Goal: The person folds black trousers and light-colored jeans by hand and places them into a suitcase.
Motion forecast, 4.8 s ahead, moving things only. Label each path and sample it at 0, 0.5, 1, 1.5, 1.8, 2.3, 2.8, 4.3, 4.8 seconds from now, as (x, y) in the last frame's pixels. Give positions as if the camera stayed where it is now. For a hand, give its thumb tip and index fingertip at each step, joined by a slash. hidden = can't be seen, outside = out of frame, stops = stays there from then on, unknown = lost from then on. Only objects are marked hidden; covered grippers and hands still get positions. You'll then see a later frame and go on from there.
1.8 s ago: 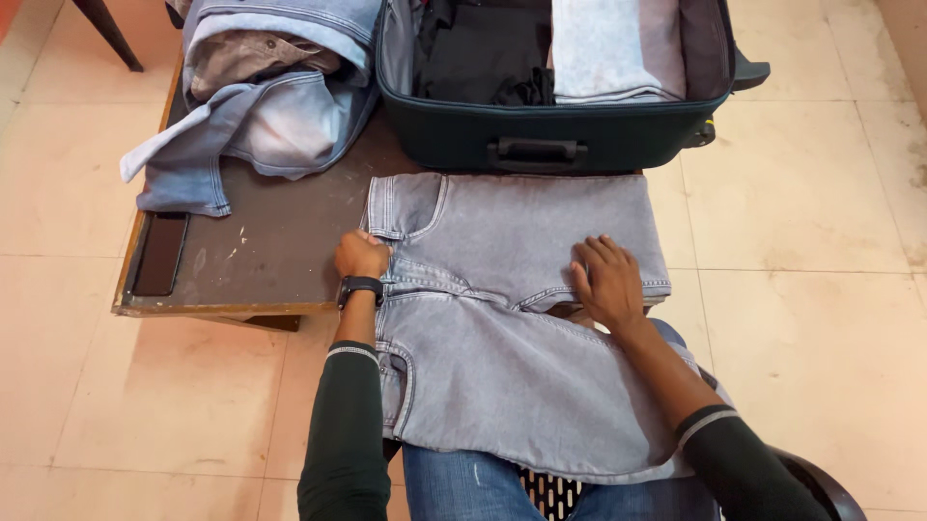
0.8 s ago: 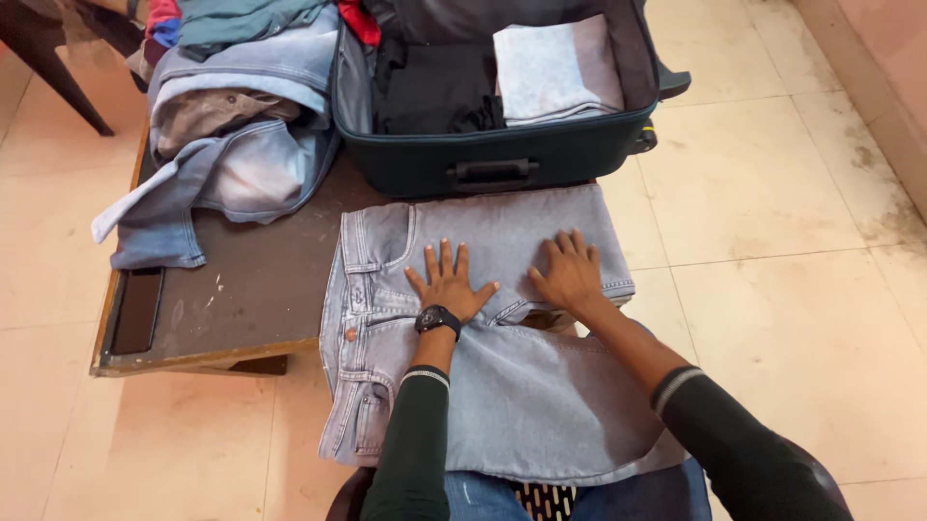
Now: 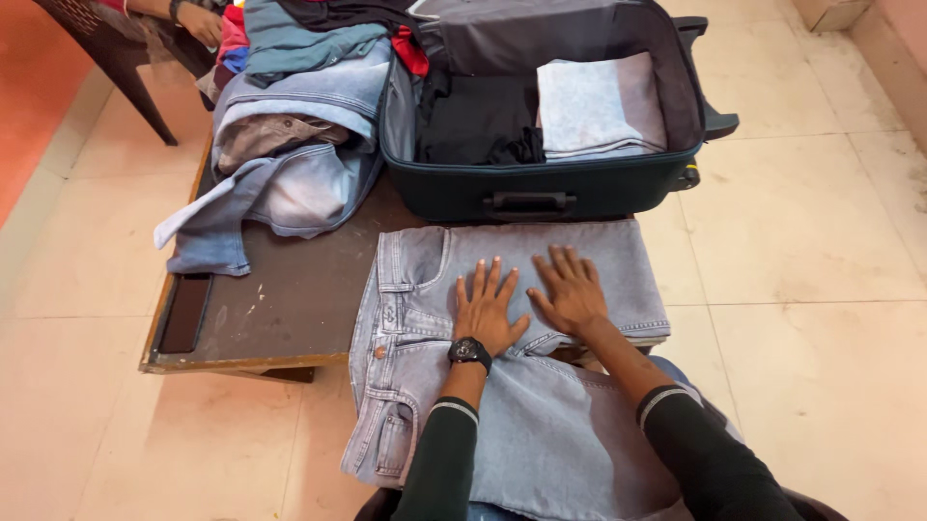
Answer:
light grey jeans: (514, 355) (514, 355) (514, 355) (514, 355) (514, 355) (514, 355) (514, 355) (541, 288) (511, 280)
left hand: (527, 316)/(510, 265) (528, 313)/(502, 267) (527, 311)/(501, 270) (525, 310)/(498, 270) (522, 308)/(497, 270) (527, 287)/(509, 246) (426, 299)/(399, 267) (380, 252)/(373, 243) (434, 238)/(420, 221)
right hand: (532, 288)/(543, 250) (542, 278)/(570, 242) (539, 284)/(549, 249) (540, 279)/(556, 245) (541, 277)/(555, 245) (542, 274)/(552, 243) (545, 277)/(564, 242) (754, 285)/(766, 274) (628, 235)/(654, 205)

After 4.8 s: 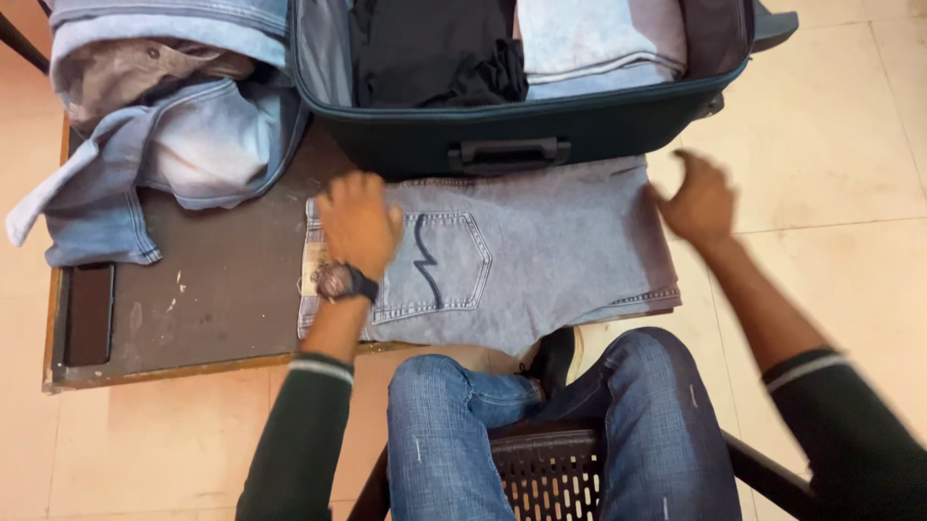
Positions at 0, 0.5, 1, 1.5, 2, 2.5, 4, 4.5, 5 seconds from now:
light grey jeans: (500, 253) (500, 259) (499, 261) (499, 278) (496, 258) stops
left hand: (401, 209)/(380, 188) (434, 289)/(403, 244) (485, 335)/(454, 281) (472, 323)/(448, 284) (461, 301)/(434, 261) (454, 301)/(427, 256) (454, 294)/(424, 247) (487, 303)/(467, 257) (425, 246)/(381, 206)
right hand: (643, 191)/(678, 150) (650, 284)/(662, 239) (663, 304)/(654, 272) (666, 326)/(667, 315) (637, 254)/(656, 215) (635, 211)/(646, 171) (626, 263)/(642, 217) (605, 278)/(644, 225) (613, 278)/(652, 225)

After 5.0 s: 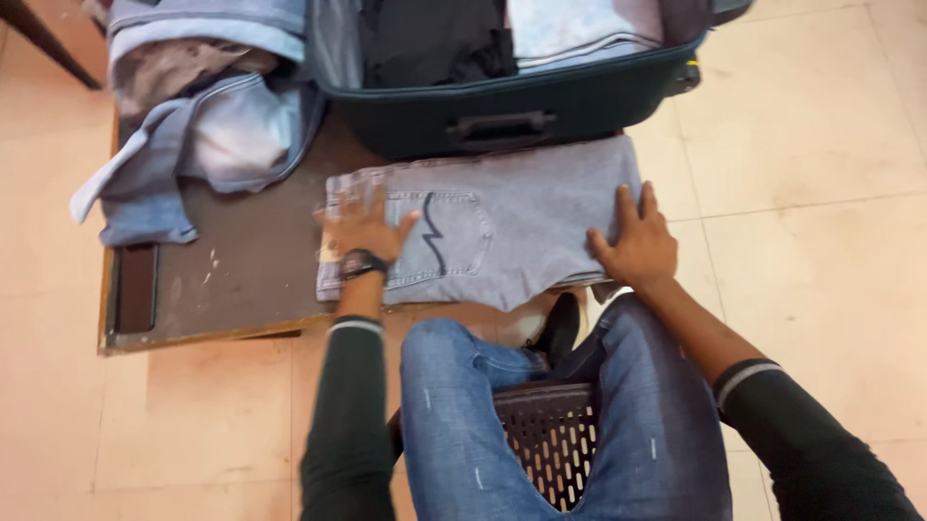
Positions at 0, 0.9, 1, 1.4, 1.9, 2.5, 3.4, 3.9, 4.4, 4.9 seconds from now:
light grey jeans: (485, 224) (485, 224) (485, 224) (485, 219) (485, 223) (537, 226) (534, 205) (514, 223) (530, 227) (528, 237)
left hand: (420, 217)/(379, 184) (440, 244)/(406, 198) (388, 251)/(347, 223) (365, 260)/(336, 265) (326, 243)/(314, 250) (536, 249)/(520, 225) (580, 311)/(577, 291) (477, 253)/(476, 237) (529, 314)/(520, 305) (547, 321)/(524, 317)
right hand: (592, 235)/(625, 184) (590, 235)/(622, 181) (593, 234)/(625, 182) (606, 233)/(617, 195) (571, 268)/(572, 236) (552, 320)/(547, 271) (539, 202)/(529, 175) (506, 231)/(494, 201) (579, 233)/(587, 224) (553, 242)/(559, 233)

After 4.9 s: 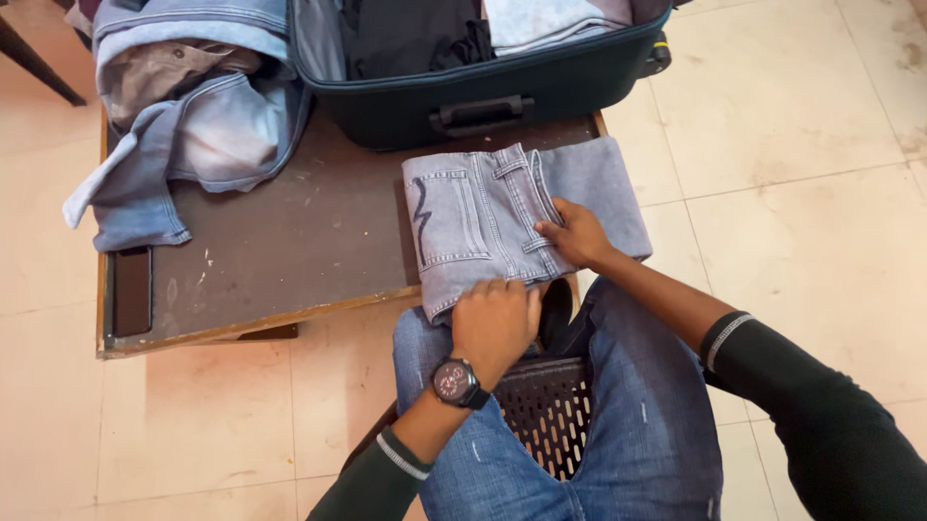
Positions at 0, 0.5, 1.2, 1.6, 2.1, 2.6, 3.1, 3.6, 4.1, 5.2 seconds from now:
light grey jeans: (514, 220) (514, 222) (514, 226) (475, 230) (466, 230) (544, 195) (533, 211) (524, 220) (503, 212) (513, 216)
left hand: (535, 298)/(513, 296) (487, 259)/(449, 223) (426, 240)/(413, 228) (351, 237)/(319, 224) (349, 225)/(318, 201) (572, 179)/(549, 134) (490, 237)/(452, 230) (438, 244)/(413, 236) (491, 258)/(522, 221) (542, 297)/(557, 253)
right hand: (539, 225)/(545, 216) (542, 251)/(532, 215) (544, 305)/(532, 246) (532, 324)/(505, 276) (565, 273)/(558, 240) (594, 185)/(571, 206) (576, 234)/(591, 229) (571, 231)/(580, 209) (607, 209)/(624, 211) (625, 193)/(649, 163)

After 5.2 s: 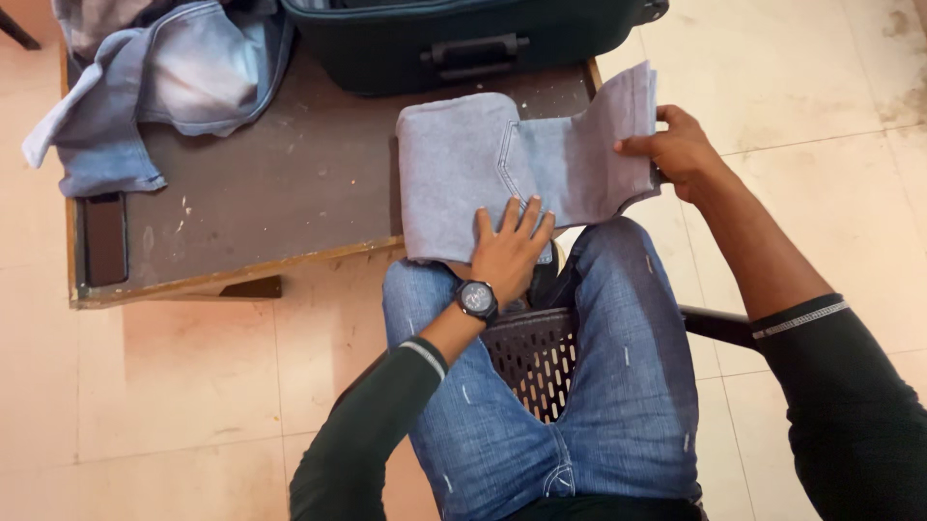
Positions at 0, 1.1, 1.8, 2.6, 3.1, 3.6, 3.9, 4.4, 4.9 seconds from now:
light grey jeans: (504, 171) (463, 175) (473, 183) (469, 178) (522, 195) (543, 189) (556, 194) (552, 196) (550, 238)
left hand: (532, 253)/(548, 208) (536, 242)/(554, 196) (562, 263)/(553, 211) (555, 259)/(550, 205) (568, 273)/(555, 211) (488, 185)/(435, 172) (474, 180)/(476, 174) (484, 202)/(488, 187) (501, 241)/(500, 234)
right hand: (621, 149)/(645, 120) (564, 142)/(539, 165) (542, 184)/(558, 191) (538, 187)/(555, 166) (576, 196)/(567, 201) (584, 200)/(572, 160) (604, 181)/(588, 161) (609, 183)/(584, 184) (581, 229)/(576, 203)

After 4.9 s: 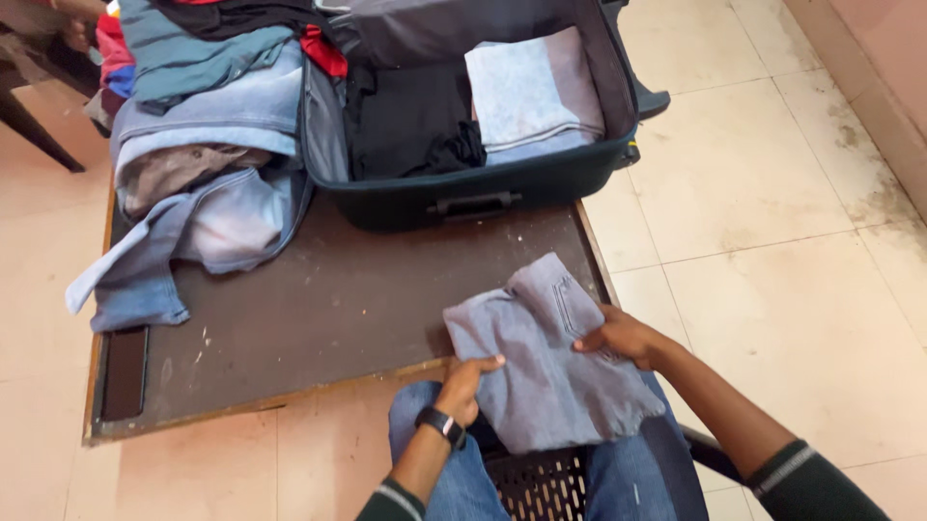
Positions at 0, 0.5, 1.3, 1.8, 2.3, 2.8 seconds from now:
light grey jeans: (547, 359) (537, 65) (531, 125) (538, 115) stops
left hand: (501, 358)/(500, 348) (482, 161)/(476, 138) (527, 159)/(512, 113) (529, 196)/(522, 123) (537, 164)/(526, 130) (542, 190)/(521, 109)
right hand: (576, 347)/(569, 319) (575, 49)/(585, 26) (553, 178)/(529, 126) (564, 192)/(539, 127) (581, 185)/(539, 131) (567, 197)/(535, 132)

